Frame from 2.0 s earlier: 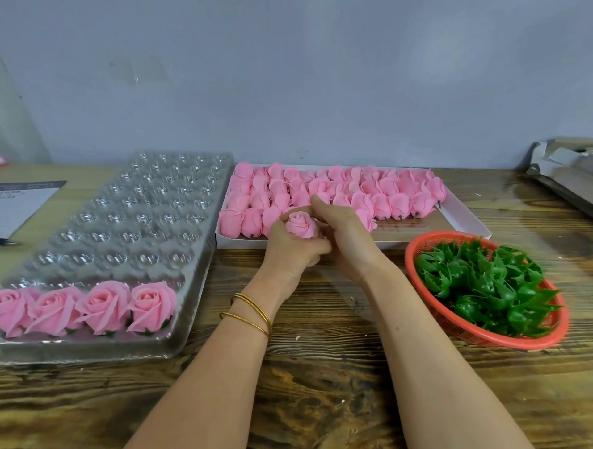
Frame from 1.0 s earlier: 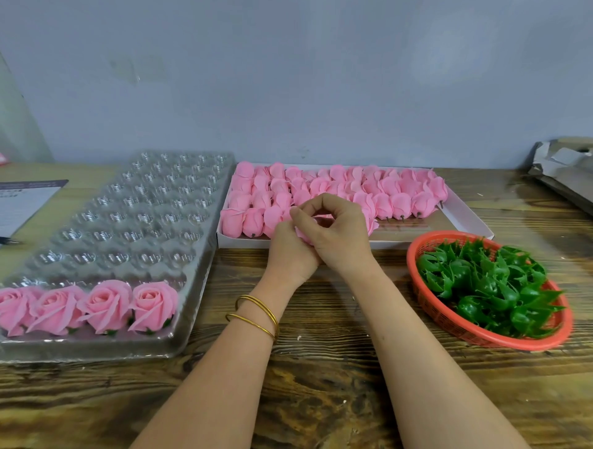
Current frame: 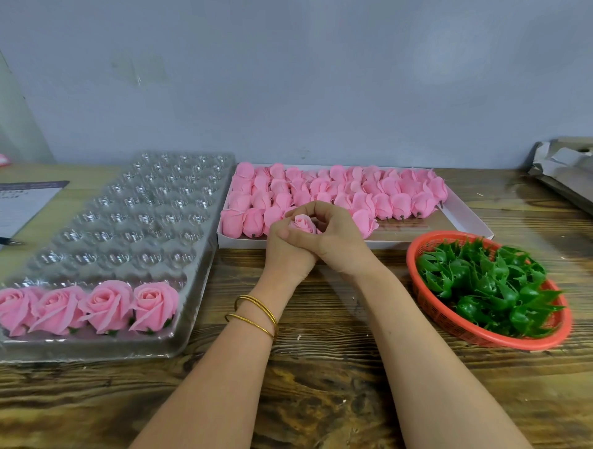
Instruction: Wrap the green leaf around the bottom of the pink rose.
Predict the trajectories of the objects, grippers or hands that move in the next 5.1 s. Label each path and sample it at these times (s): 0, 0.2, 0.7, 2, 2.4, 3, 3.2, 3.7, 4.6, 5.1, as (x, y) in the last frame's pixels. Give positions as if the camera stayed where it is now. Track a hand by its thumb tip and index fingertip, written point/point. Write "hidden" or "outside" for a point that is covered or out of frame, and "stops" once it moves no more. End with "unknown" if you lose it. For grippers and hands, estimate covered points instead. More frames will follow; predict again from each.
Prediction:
pink rose with green base: (304, 226) (304, 226) (307, 229) (314, 232) (315, 234) (304, 226) (304, 226) (308, 233) (310, 226) (278, 214)
left hand: (313, 227)/(327, 230) (318, 227)/(329, 232) (337, 244)/(335, 222) (338, 262)/(329, 254) (338, 267)/(326, 247) (327, 257)/(322, 239) (331, 255)/(333, 231) (333, 259)/(337, 236) (339, 245)/(346, 242) (310, 222)/(311, 215)
right hand: (282, 234)/(291, 222) (282, 241)/(292, 225) (301, 205)/(299, 209) (321, 193)/(301, 208) (309, 201)/(290, 225) (302, 199)/(272, 216) (306, 194)/(275, 213) (296, 222)/(294, 220) (287, 230)/(285, 223) (300, 207)/(283, 211)

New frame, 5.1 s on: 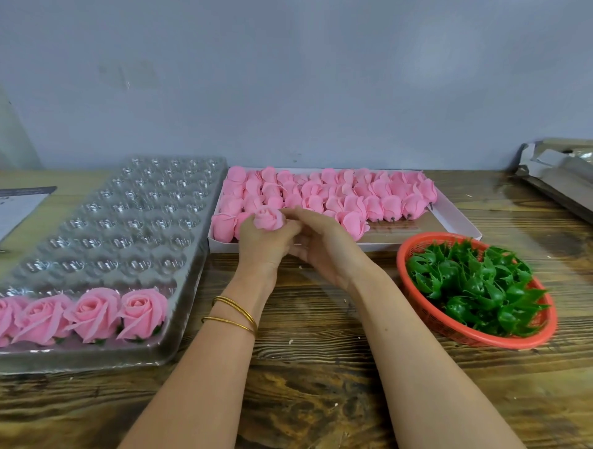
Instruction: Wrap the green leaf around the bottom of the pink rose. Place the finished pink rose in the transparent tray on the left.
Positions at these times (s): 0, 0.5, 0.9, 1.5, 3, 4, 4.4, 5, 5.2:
pink rose with green base: (269, 218) (264, 215) (272, 217) (280, 216) (286, 223) (256, 193) (181, 215) (165, 267) (168, 272)
left hand: (301, 225)/(301, 218) (303, 216)/(295, 225) (311, 223)/(297, 231) (313, 224)/(302, 199) (293, 217)/(297, 211) (264, 188)/(268, 195) (200, 211)/(199, 224) (178, 265)/(166, 274) (181, 270)/(165, 276)
right hand: (291, 211)/(273, 215) (288, 241)/(268, 226) (283, 242)/(271, 230) (287, 245)/(271, 224) (297, 239)/(294, 213) (285, 218)/(299, 199) (287, 217)/(296, 203) (287, 217)/(294, 209) (286, 217)/(293, 211)

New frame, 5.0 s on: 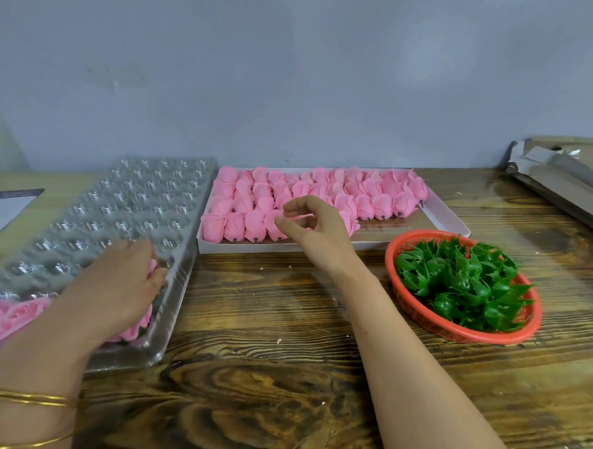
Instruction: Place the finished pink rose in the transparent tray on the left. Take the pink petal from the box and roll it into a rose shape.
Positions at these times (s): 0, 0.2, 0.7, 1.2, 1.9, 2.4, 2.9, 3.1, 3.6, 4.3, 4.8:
pink rose with green base: (152, 268) (155, 273) (158, 278) hidden hidden (141, 279) stops
pink rose bud: (348, 221) (348, 221) (348, 221) (348, 221) hidden hidden (343, 219) (342, 219) (340, 221) (344, 215) (320, 200)
left hand: (166, 266)/(153, 275) (169, 271)/(152, 277) (182, 277)/(153, 292) (187, 269)/(153, 261) (218, 224)/(186, 198) (282, 211)/(291, 204) (277, 230)/(286, 223) (276, 233)/(286, 227) (276, 236)/(288, 232) (279, 232)/(292, 229) (290, 214)/(284, 207)
right hand: (275, 217)/(282, 208) (275, 216)/(282, 210) (275, 217)/(279, 220) (275, 217)/(280, 222) (309, 207)/(307, 206) (337, 202)/(346, 193) (336, 213)/(364, 210) (340, 216)/(360, 219) (340, 220)/(348, 232) (342, 222)/(350, 228) (315, 206)/(327, 203)

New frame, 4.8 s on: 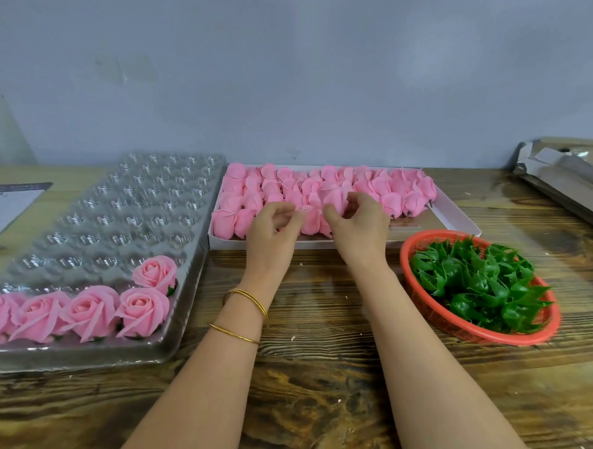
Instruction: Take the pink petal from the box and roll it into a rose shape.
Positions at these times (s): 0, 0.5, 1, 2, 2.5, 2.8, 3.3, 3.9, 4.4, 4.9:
pink rose bud: (333, 198) (289, 206) (286, 215) (288, 223) (276, 214) (280, 214) (281, 216) stops
left hand: (303, 211)/(297, 205) (309, 208)/(318, 215) (316, 215)/(319, 215) (310, 218)/(317, 215) (305, 212)/(306, 212) (309, 211)/(310, 213) (317, 213)/(312, 211) (314, 207)/(318, 212) (312, 205)/(315, 203) (311, 209)/(311, 213)
right hand: (328, 204)/(338, 201) (296, 222)/(307, 200) (295, 235)/(296, 203) (289, 215)/(290, 211) (287, 251)/(286, 210) (281, 246)/(288, 202) (289, 245)/(286, 212) (284, 249)/(286, 206) (287, 250)/(283, 214) (287, 249)/(289, 205)

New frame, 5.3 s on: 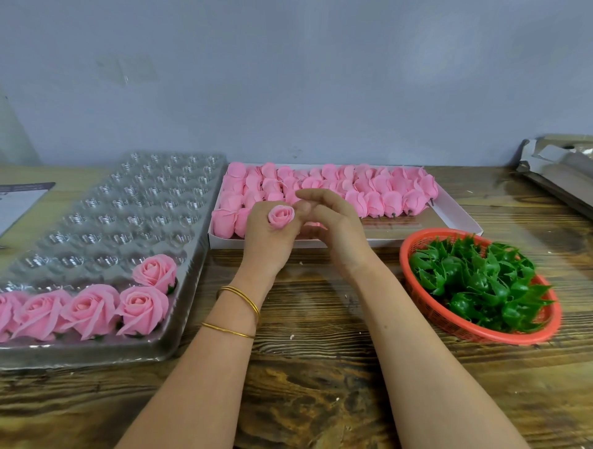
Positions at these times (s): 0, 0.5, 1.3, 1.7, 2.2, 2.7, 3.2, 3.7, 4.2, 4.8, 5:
left hand: (306, 205)/(309, 221) (312, 211)/(315, 220) (304, 197)/(306, 209) (309, 202)/(306, 212) (313, 198)/(313, 211) (312, 200)/(310, 210) (308, 198)/(310, 212) (311, 200)/(310, 214) (299, 192)/(307, 218) (307, 199)/(306, 219) (301, 196)/(304, 220)
right hand: (301, 214)/(294, 197) (283, 219)/(288, 206) (281, 249)/(281, 219) (284, 246)/(280, 218) (284, 252)/(277, 221) (281, 246)/(276, 216) (281, 250)/(275, 220) (282, 247)/(276, 222) (278, 248)/(282, 221) (283, 239)/(275, 224) (281, 248)/(276, 223)

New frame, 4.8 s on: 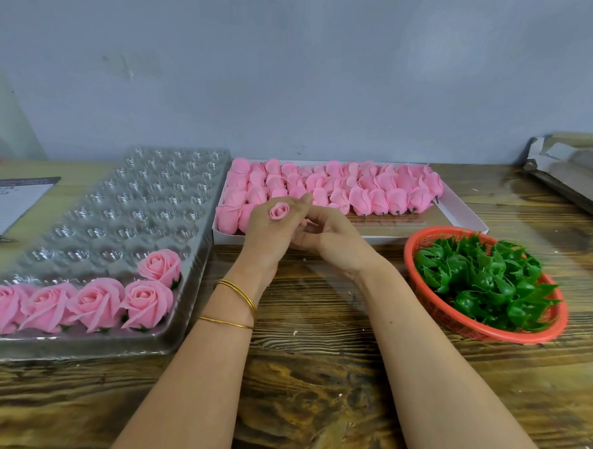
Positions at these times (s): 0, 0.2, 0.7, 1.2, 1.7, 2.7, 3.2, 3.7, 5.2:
pink rose bud: (279, 211) (278, 210) (284, 210) (285, 211) (292, 219) (283, 211) stops
left hand: (312, 195)/(310, 215) (306, 192)/(309, 216) (315, 198)/(319, 204) (306, 197)/(303, 218) (318, 205)/(321, 217) (305, 194)/(307, 220) (311, 194)/(310, 216) (304, 187)/(311, 215) (312, 194)/(316, 213)
right hand: (287, 235)/(279, 220) (285, 244)/(280, 220) (287, 238)/(282, 209) (302, 213)/(300, 198) (291, 210)/(299, 200) (297, 242)/(292, 217) (288, 245)/(282, 226) (284, 247)/(285, 219) (287, 237)/(280, 214)

